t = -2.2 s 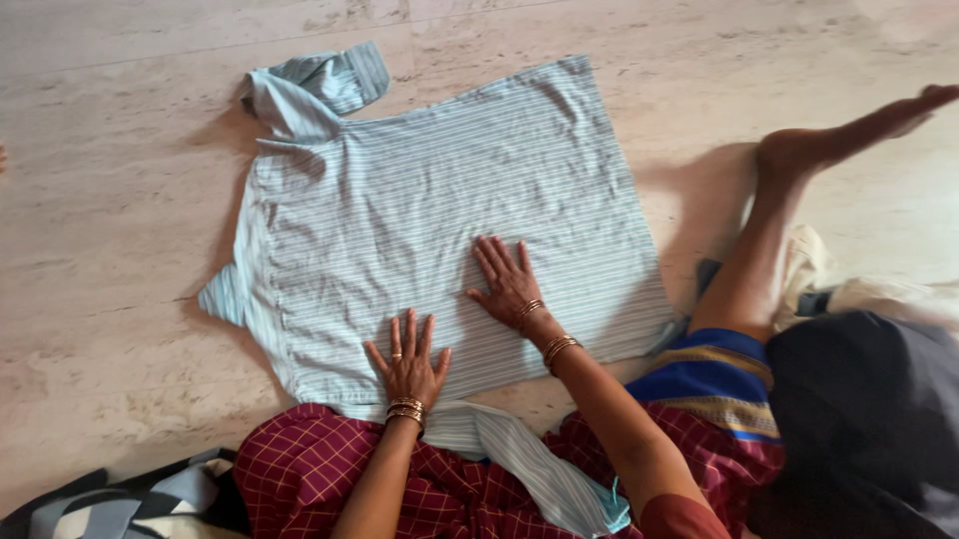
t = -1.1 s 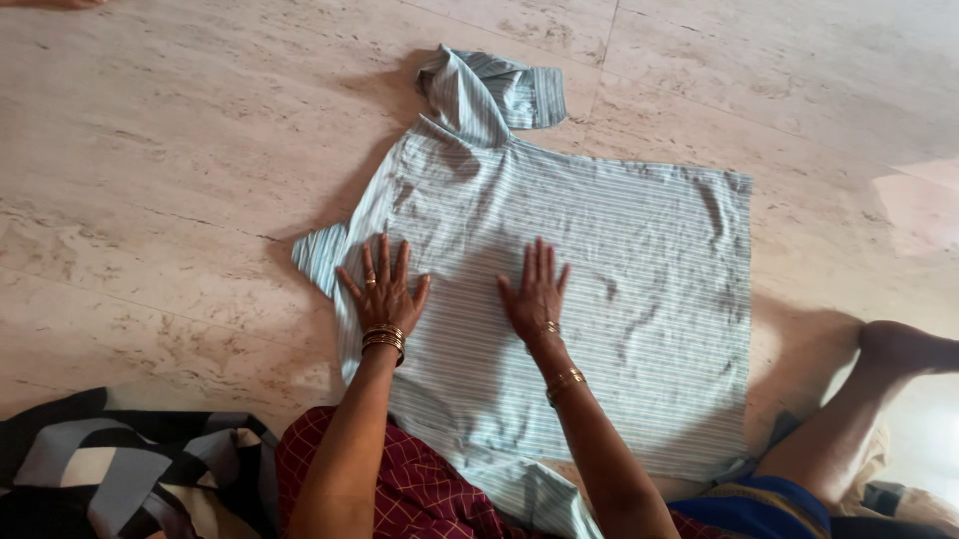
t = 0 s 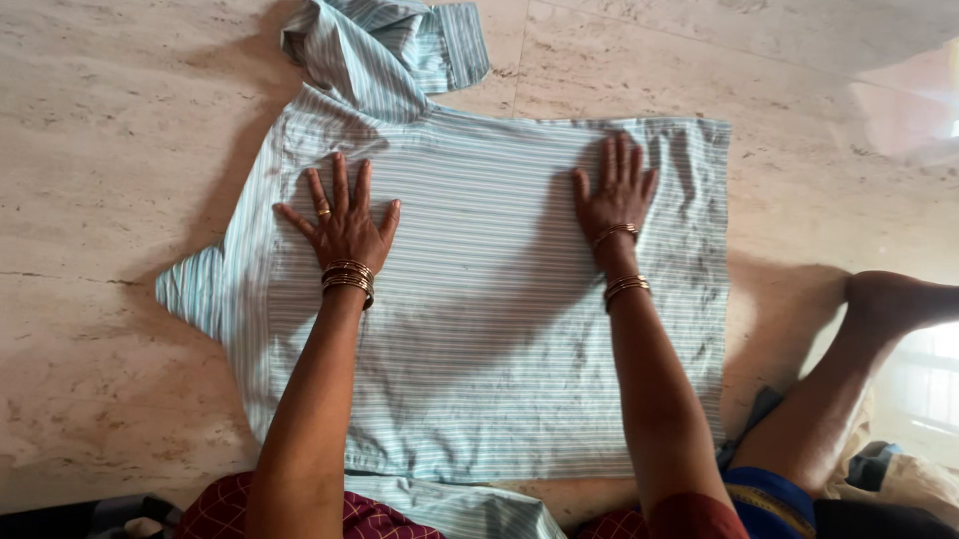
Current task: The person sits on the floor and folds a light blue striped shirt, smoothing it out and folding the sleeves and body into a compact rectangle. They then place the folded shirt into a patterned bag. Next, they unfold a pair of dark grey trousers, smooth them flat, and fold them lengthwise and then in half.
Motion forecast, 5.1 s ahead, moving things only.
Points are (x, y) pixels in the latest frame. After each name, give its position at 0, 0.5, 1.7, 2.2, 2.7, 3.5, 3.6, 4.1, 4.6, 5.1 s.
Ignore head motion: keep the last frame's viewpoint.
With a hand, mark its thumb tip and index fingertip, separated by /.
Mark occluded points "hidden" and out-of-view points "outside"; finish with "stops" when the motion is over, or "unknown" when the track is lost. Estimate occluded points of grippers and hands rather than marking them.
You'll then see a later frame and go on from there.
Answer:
light blue striped shirt: (472, 287) (483, 287) (483, 306) (520, 330) (530, 380) (548, 347) (547, 345) (547, 353) (541, 347) (532, 304)
left hand: (397, 202)/(365, 161) (394, 201)/(359, 159) (408, 229)/(383, 189) (439, 352)/(416, 311) (449, 535)/(445, 481) (486, 491)/(486, 473) (476, 485)/(477, 469) (463, 475)/(459, 460) (452, 488)/(449, 483) (432, 395)/(426, 376)
right hand: (577, 169)/(611, 136) (520, 239)/(552, 199) (560, 262)/(589, 223) (632, 391)/(666, 358) outside (680, 500)/(677, 483) (708, 488)/(705, 465) (715, 471)/(719, 456) (722, 469)/(714, 455) (742, 376)/(743, 362)

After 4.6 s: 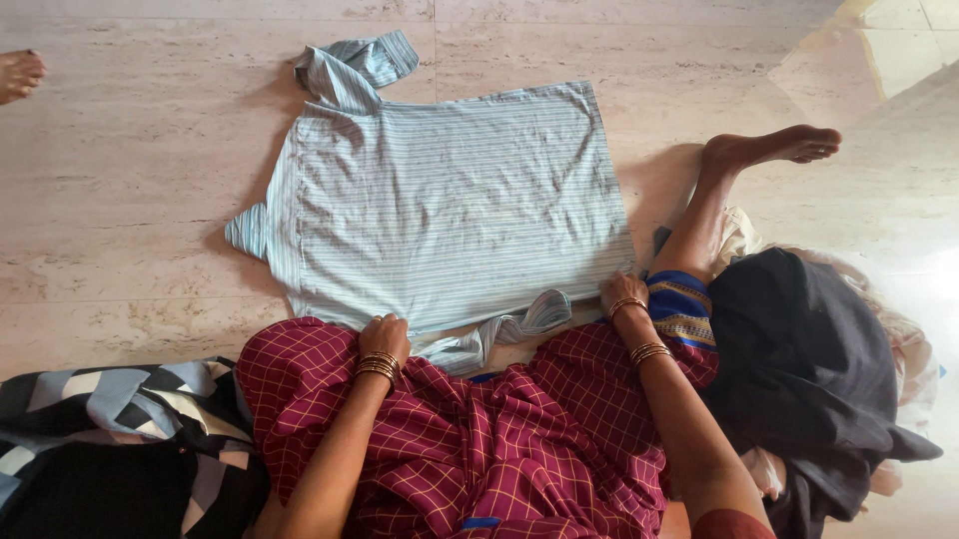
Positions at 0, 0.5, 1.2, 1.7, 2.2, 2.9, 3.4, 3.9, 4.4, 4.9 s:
light blue striped shirt: (442, 213) (431, 187) (430, 170) (423, 172) (414, 184) (412, 183) (408, 180) (411, 179) (404, 181) (410, 188)
left hand: (400, 331)/(399, 332) (373, 259)/(370, 252) (424, 221)/(414, 204) (439, 238)/(430, 212) (344, 273)/(337, 237) (329, 285)/(336, 278) (317, 278)/(323, 276) (312, 280)/(318, 275) (303, 265)/(312, 261) (307, 269)/(314, 265)
right hand: (610, 292)/(607, 290) (602, 221)/(601, 212) (517, 199)/(522, 181) (554, 188)/(572, 167) (517, 301)/(522, 290) (575, 229)/(574, 224) (552, 220)/(551, 223) (523, 225)/(514, 214) (531, 179)/(529, 177) (523, 188)/(525, 187)

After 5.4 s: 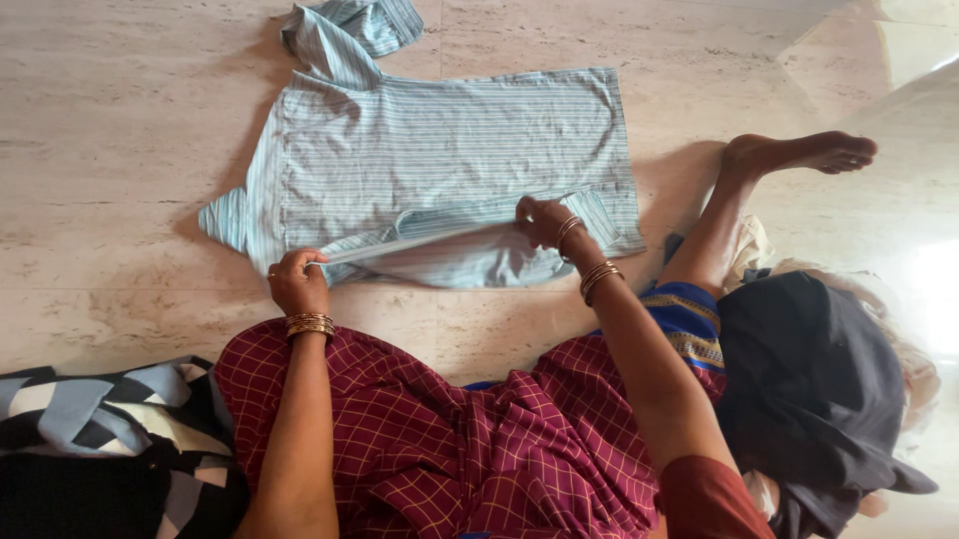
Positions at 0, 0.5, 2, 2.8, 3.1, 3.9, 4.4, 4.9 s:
light blue striped shirt: (435, 177) (431, 190) (437, 177) (474, 219) (456, 221) (461, 199) (464, 201) (470, 235)
left hand: (309, 267)/(318, 262) (315, 265)/(325, 249) (393, 221)/(375, 206) (449, 290)/(440, 275) (467, 277)/(462, 247) (429, 118)/(432, 109) (404, 168)/(398, 165) (427, 242)/(426, 236)
right hand: (515, 224)/(519, 220) (604, 143)/(600, 142) (647, 226)/(675, 206) (610, 276)/(605, 268) (500, 269)/(515, 239) (602, 111)/(599, 95) (642, 140)/(638, 134) (650, 208)/(642, 202)

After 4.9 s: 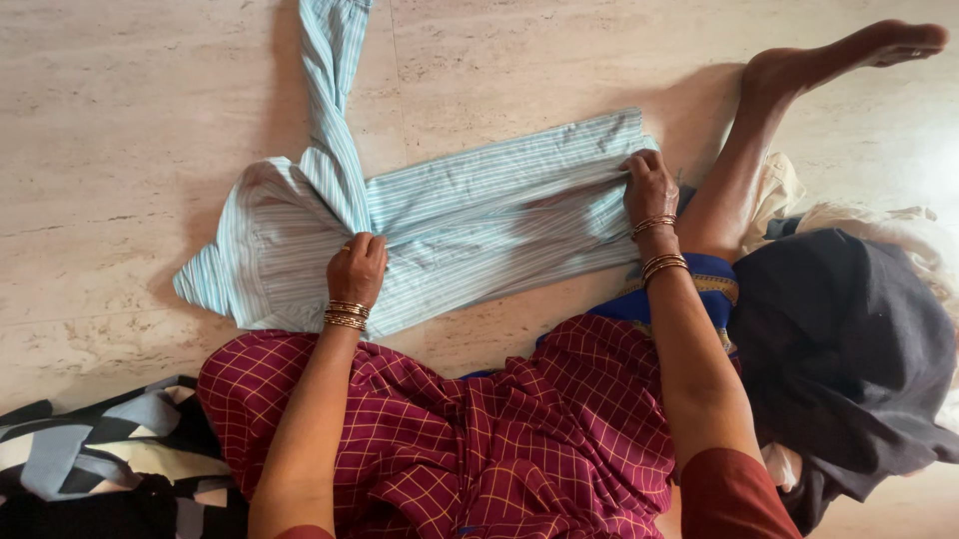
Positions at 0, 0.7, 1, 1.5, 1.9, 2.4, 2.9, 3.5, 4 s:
light blue striped shirt: (432, 232) (432, 207) (400, 238) (397, 231) (385, 225) (389, 232) (433, 226) (431, 222) (438, 246)
left hand: (383, 246)/(381, 241) (432, 224)/(420, 188) (414, 241)/(398, 206) (395, 256)/(378, 228) (400, 255)/(387, 230) (403, 255)/(392, 233) (406, 258)/(396, 240) (405, 259)/(394, 239) (393, 261)/(389, 260)
right hand: (636, 174)/(626, 168) (560, 132)/(591, 96) (566, 146)/(595, 115) (348, 175)/(350, 176) (314, 78)/(314, 81) (574, 92)/(598, 41) (608, 143)/(611, 153) (611, 173)/(627, 160) (610, 120)/(602, 116)

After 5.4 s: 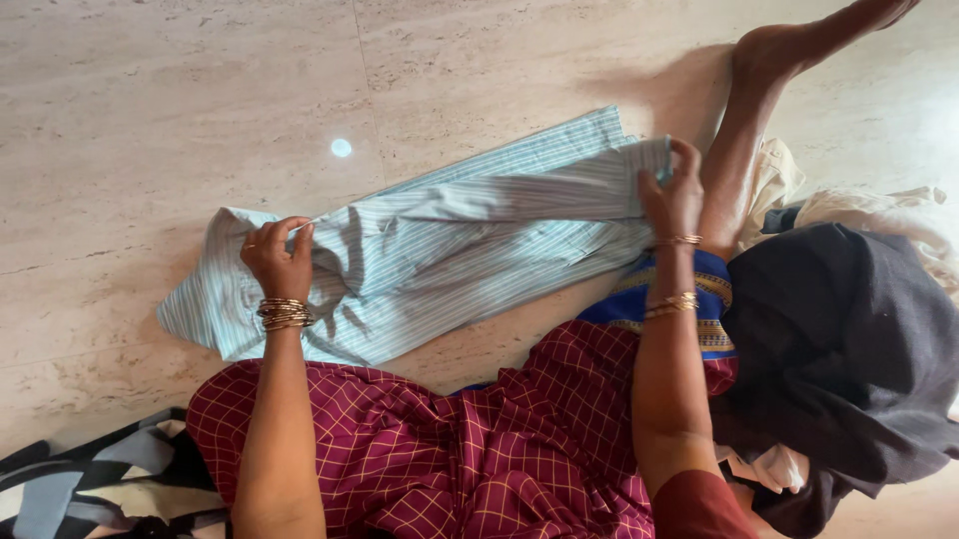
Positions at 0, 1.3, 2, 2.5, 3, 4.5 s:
light blue striped shirt: (420, 252) (411, 255) (414, 251) (405, 253) (408, 250) (378, 248)
left hand: (313, 228)/(306, 228) (394, 285)/(392, 251) (310, 211)/(282, 201) (360, 223)/(333, 200) (417, 246)/(397, 213) (407, 238)/(382, 202)
right hand: (643, 172)/(674, 141) (672, 148)/(671, 138) (584, 182)/(588, 172) (553, 179)/(559, 162) (515, 177)/(534, 137) (456, 218)/(473, 176)

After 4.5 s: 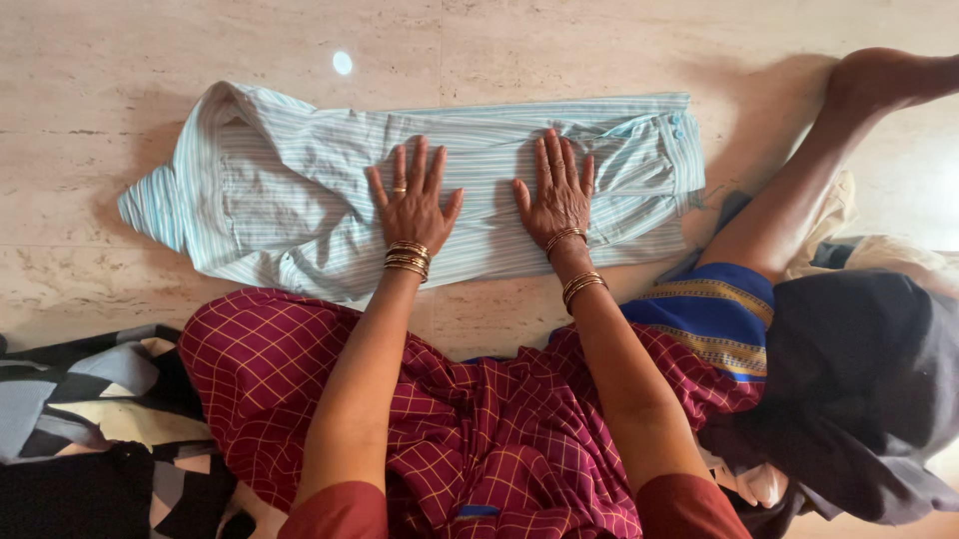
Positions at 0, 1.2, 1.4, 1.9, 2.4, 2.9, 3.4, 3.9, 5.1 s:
light blue striped shirt: (427, 195) (478, 221) (470, 223) (423, 234) (383, 214) (383, 210) (408, 222) (398, 245) (392, 233)
left hand: (460, 190)/(440, 146) (589, 263)/(580, 217) (590, 266)/(584, 220) (496, 231)/(481, 202) (548, 250)/(546, 206) (555, 261)/(557, 219) (520, 253)/(527, 236) (539, 291)/(536, 254) (521, 273)/(522, 243)
right hand: (517, 179)/(544, 137) (673, 192)/(718, 190) (682, 196)/(701, 185) (578, 281)/(582, 256) (538, 181)/(548, 140) (576, 214)/(601, 201) (533, 262)/(545, 231) (546, 256)/(547, 229) (544, 268)/(577, 243)

